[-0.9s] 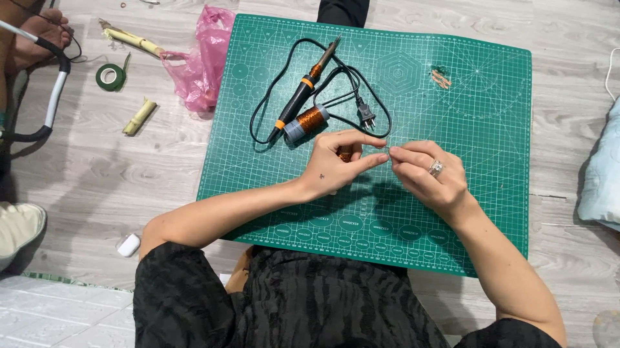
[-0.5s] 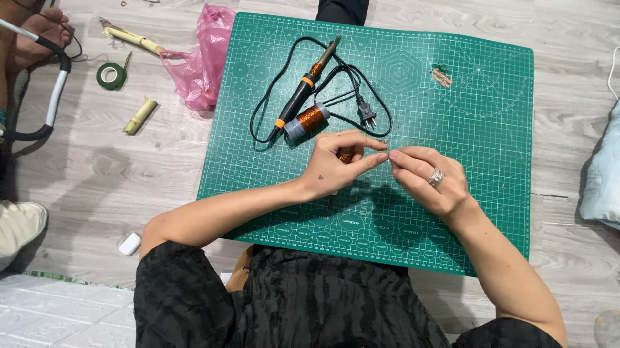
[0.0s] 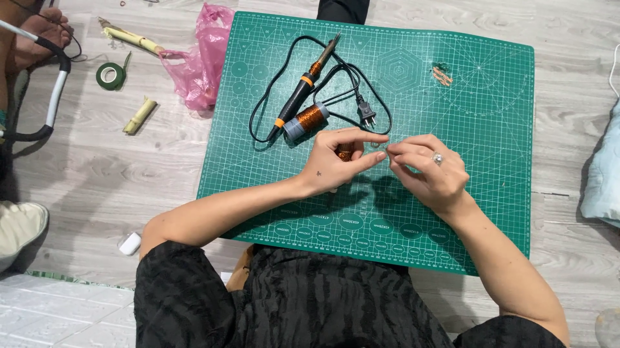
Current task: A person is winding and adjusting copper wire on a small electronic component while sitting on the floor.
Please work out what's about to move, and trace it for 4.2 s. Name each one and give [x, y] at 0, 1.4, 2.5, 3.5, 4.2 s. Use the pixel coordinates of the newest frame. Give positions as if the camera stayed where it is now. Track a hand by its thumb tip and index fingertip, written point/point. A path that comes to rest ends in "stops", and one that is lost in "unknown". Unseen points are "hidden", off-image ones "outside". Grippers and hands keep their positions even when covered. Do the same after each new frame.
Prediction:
small copper-wound coil component: [343, 153] [337, 140] [340, 135] [340, 138] [342, 141]
thin tangled copper wire strand: [386, 150] [367, 160] [394, 146] [400, 151] [415, 150]
left hand: [380, 154]/[384, 139] [369, 137]/[372, 131] [365, 139]/[366, 136] [366, 142]/[367, 139] [369, 145]/[369, 143]
right hand: [389, 148]/[394, 156] [376, 169]/[374, 157] [398, 133]/[401, 128] [405, 123]/[412, 122] [414, 113]/[422, 116]

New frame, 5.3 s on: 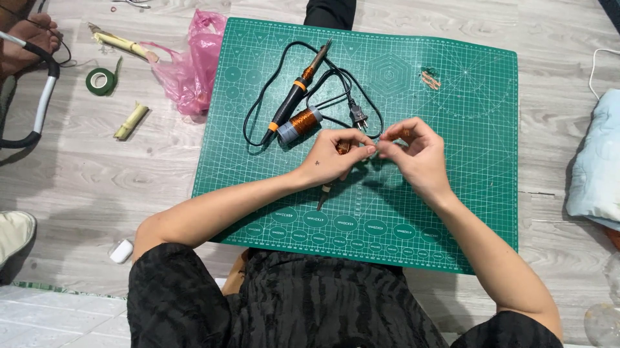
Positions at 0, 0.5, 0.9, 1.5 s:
small copper-wound coil component: [343, 147] [339, 143] [338, 142] [334, 135]
thin tangled copper wire strand: [378, 151] [378, 144] [479, 74] [466, 86]
left hand: [367, 150]/[372, 145] [365, 144]/[369, 141] [361, 143]/[368, 128] [351, 128]/[359, 119]
right hand: [376, 143]/[390, 134] [381, 138]/[383, 136] [466, 98]/[464, 96] [494, 94]/[492, 94]

